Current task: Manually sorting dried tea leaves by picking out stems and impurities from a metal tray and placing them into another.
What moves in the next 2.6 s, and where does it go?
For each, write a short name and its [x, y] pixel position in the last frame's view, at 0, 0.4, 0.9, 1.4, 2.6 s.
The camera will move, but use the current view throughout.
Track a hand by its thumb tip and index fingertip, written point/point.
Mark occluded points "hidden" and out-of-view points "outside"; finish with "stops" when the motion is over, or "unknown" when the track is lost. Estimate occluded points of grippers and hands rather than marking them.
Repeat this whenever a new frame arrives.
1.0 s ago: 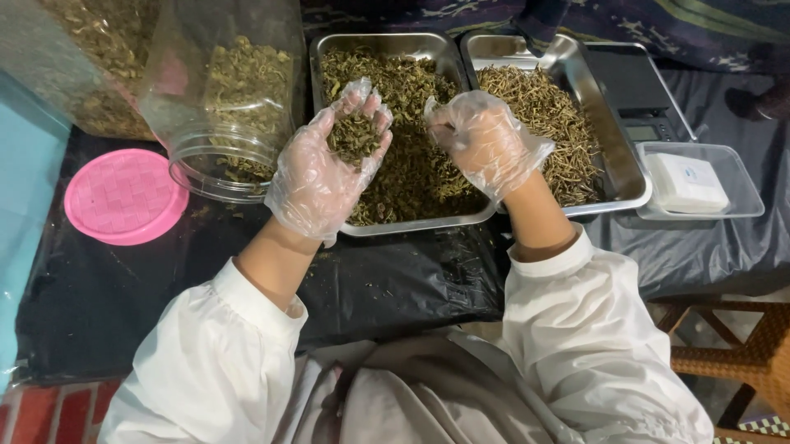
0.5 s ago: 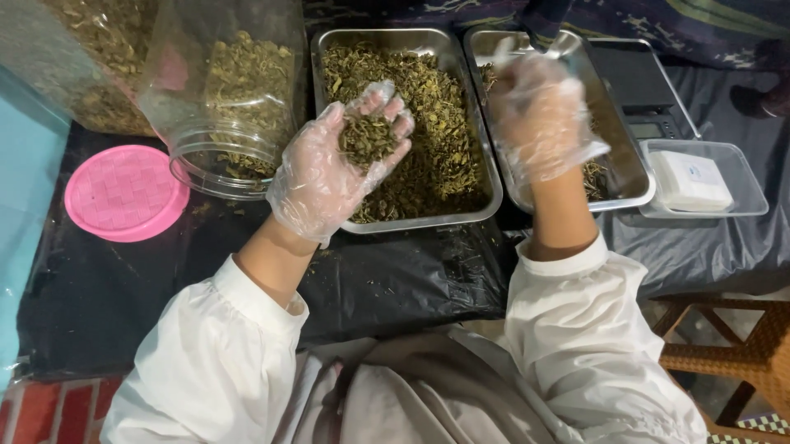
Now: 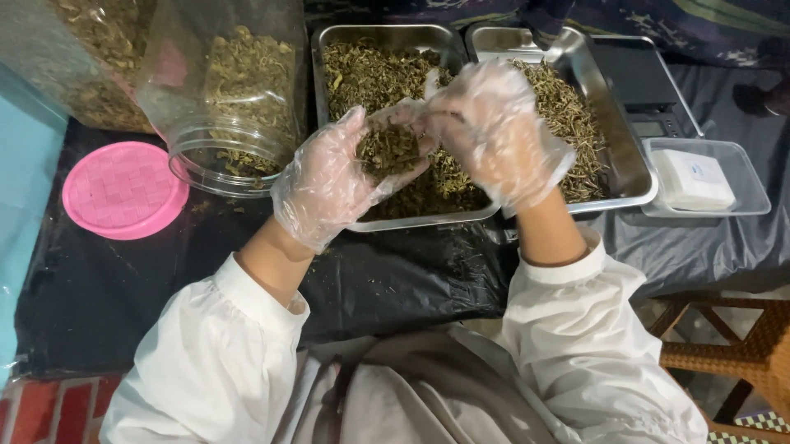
handful of dried tea leaves: [388, 148] [387, 150] [387, 150] [387, 148] [359, 143]
left hand: [361, 108]/[404, 109] [362, 112]/[405, 111] [362, 111]/[393, 108] [361, 110]/[399, 109] [331, 100]/[374, 98]
right hand: [460, 106]/[471, 124] [422, 124]/[422, 122] [458, 98]/[457, 91] [485, 108]/[462, 86] [518, 106]/[545, 113]

